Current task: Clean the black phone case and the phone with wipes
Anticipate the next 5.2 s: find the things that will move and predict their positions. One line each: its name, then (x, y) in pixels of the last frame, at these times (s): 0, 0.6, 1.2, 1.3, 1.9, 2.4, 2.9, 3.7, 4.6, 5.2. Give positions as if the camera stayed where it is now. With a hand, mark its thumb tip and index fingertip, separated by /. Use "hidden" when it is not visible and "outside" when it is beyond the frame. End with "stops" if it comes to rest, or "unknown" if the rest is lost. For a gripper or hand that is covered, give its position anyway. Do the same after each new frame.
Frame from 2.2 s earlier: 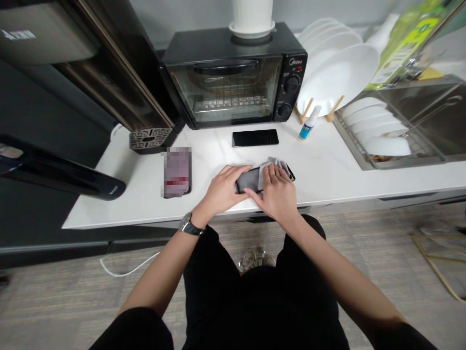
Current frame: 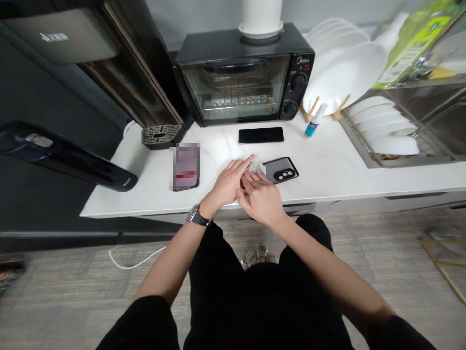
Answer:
gray cleaning wipe: (256, 170) (282, 171) (284, 165) (283, 164) (257, 172) (269, 174) (284, 167) (272, 166) (283, 171) (282, 165)
left hand: (249, 184)/(255, 156) (258, 191)/(260, 165) (259, 192)/(260, 166) (258, 192)/(260, 166) (251, 184)/(259, 164) (257, 191)/(258, 165) (257, 192)/(258, 165) (255, 188)/(258, 166) (258, 192)/(258, 166) (259, 192)/(259, 167)
right hand: (238, 191)/(239, 178) (275, 188)/(268, 179) (268, 181)/(276, 164) (263, 179)/(275, 163) (238, 189)/(242, 178) (263, 193)/(257, 185) (276, 187)/(280, 171) (241, 185)/(255, 168) (275, 190)/(273, 178) (261, 178)/(273, 162)

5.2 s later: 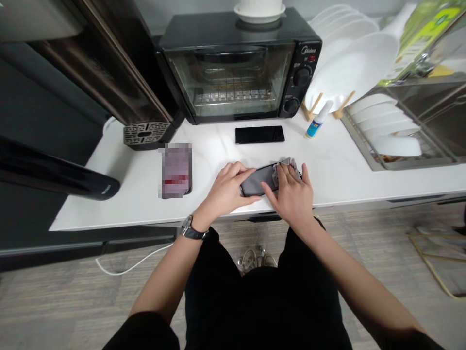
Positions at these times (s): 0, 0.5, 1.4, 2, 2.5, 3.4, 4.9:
gray cleaning wipe: (285, 168) (256, 178) (288, 174) (280, 169) (255, 182) (285, 170) (283, 177)
left hand: (260, 198)/(260, 170) (249, 189)/(257, 172) (259, 199)/(259, 172) (257, 196)/(260, 170) (251, 195)/(258, 171) (259, 200)/(261, 172) (258, 200)/(259, 171)
right hand: (262, 183)/(275, 165) (233, 196)/(242, 182) (282, 194)/(284, 176) (256, 185)/(267, 168) (245, 203)/(242, 199) (265, 185)/(276, 167) (281, 190)/(280, 174)

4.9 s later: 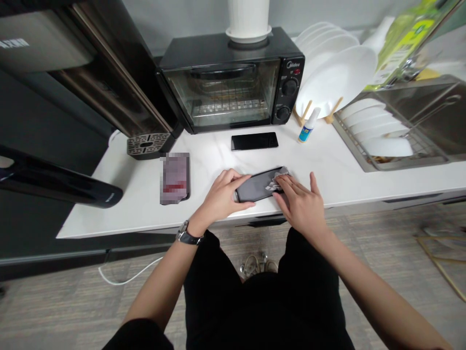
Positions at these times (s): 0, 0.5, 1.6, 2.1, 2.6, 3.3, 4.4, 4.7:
gray cleaning wipe: (277, 181) (272, 175) (279, 178) (272, 174) (249, 186) (277, 180) (251, 190) (270, 187)
left hand: (254, 204)/(254, 176) (253, 201)/(254, 176) (254, 202)/(251, 176) (254, 202)/(253, 176) (244, 197)/(251, 177) (253, 204)/(253, 176) (251, 202)/(254, 177) (255, 206)/(255, 178)
right hand: (275, 193)/(274, 178) (254, 189)/(264, 172) (277, 189)/(272, 182) (257, 183)/(262, 171) (234, 203)/(234, 200) (277, 193)/(275, 179) (245, 209)/(239, 201) (267, 206)/(260, 195)

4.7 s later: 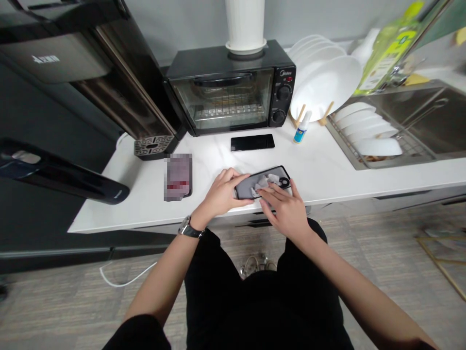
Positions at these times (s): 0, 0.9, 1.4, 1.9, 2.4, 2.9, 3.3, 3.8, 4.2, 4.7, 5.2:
gray cleaning wipe: (266, 184) (267, 174) (250, 188) (271, 181) (262, 177) (251, 188) (277, 180) (271, 174) (246, 185) (272, 176) (246, 183)
left hand: (252, 202)/(252, 176) (248, 197)/(252, 175) (249, 200)/(252, 175) (252, 202)/(254, 175) (247, 194)/(251, 177) (249, 200)/(250, 176) (253, 203)/(252, 176) (252, 200)/(252, 175) (242, 194)/(248, 176) (252, 202)/(251, 175) (242, 192)/(251, 176)
right hand: (263, 201)/(257, 191) (245, 189)/(256, 173) (247, 203)/(240, 199) (271, 192)/(270, 178) (230, 196)/(245, 179) (242, 207)/(240, 199) (273, 195)/(270, 184) (257, 186)/(261, 174) (236, 202)/(232, 198) (269, 189)/(265, 180) (228, 198)/(234, 188)

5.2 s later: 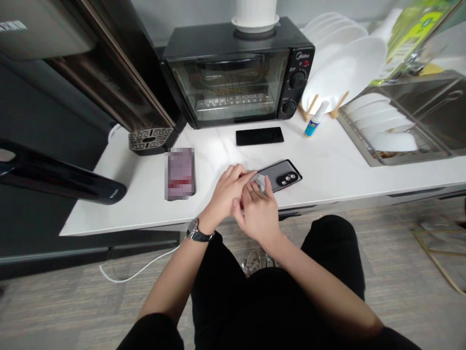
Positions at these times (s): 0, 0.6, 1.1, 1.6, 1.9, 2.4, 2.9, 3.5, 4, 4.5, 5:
gray cleaning wipe: (256, 183) (282, 173) (259, 185) (286, 172) (261, 184) (264, 185) (284, 176) (281, 182) (289, 177) (292, 172) (266, 187)
left hand: (250, 192)/(261, 174) (262, 205)/(261, 174) (257, 200)/(258, 175) (263, 201)/(262, 173) (258, 201)/(260, 174) (259, 200)/(263, 176) (263, 202)/(263, 176) (265, 204)/(264, 176) (267, 203)/(264, 175) (267, 203)/(264, 175) (263, 203)/(263, 177)
right hand: (237, 198)/(242, 187) (276, 190)/(271, 181) (243, 209)/(243, 194) (263, 193)/(269, 176) (260, 201)/(252, 194) (248, 209)/(253, 190) (258, 199)/(267, 179) (262, 208)/(264, 186) (277, 193)/(279, 175) (280, 189)/(276, 175) (264, 206)/(255, 194)

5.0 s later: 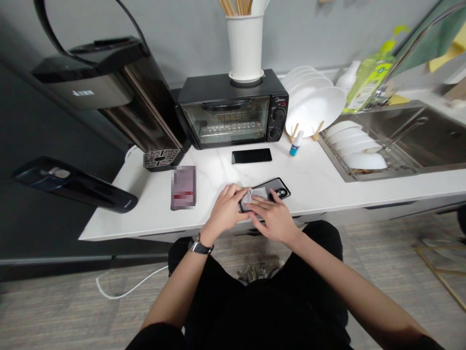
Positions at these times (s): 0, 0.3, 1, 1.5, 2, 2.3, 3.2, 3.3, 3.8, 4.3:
black phone case with gray back: (265, 193) (262, 195) (253, 192) (257, 192) stops
gray cleaning wipe: (254, 197) (276, 187) (296, 183) (305, 182) (278, 178) (246, 203) (270, 188) (257, 196) (250, 199) (272, 183)
left hand: (253, 212)/(252, 189) (255, 211)/(251, 187) (245, 199)/(238, 188) (250, 195)/(248, 193) (253, 197)/(252, 202) (246, 205)/(248, 210) (251, 200)/(257, 197) (249, 202)/(252, 204) (248, 203)/(248, 210) (253, 198)/(256, 195)
right hand: (251, 214)/(245, 204) (276, 190)/(271, 187) (302, 180)/(304, 178) (313, 178)/(314, 176) (274, 187)/(270, 171) (242, 213)/(237, 192) (249, 203)/(258, 182) (237, 213)/(247, 189) (239, 217)/(244, 191) (256, 194)/(264, 177)

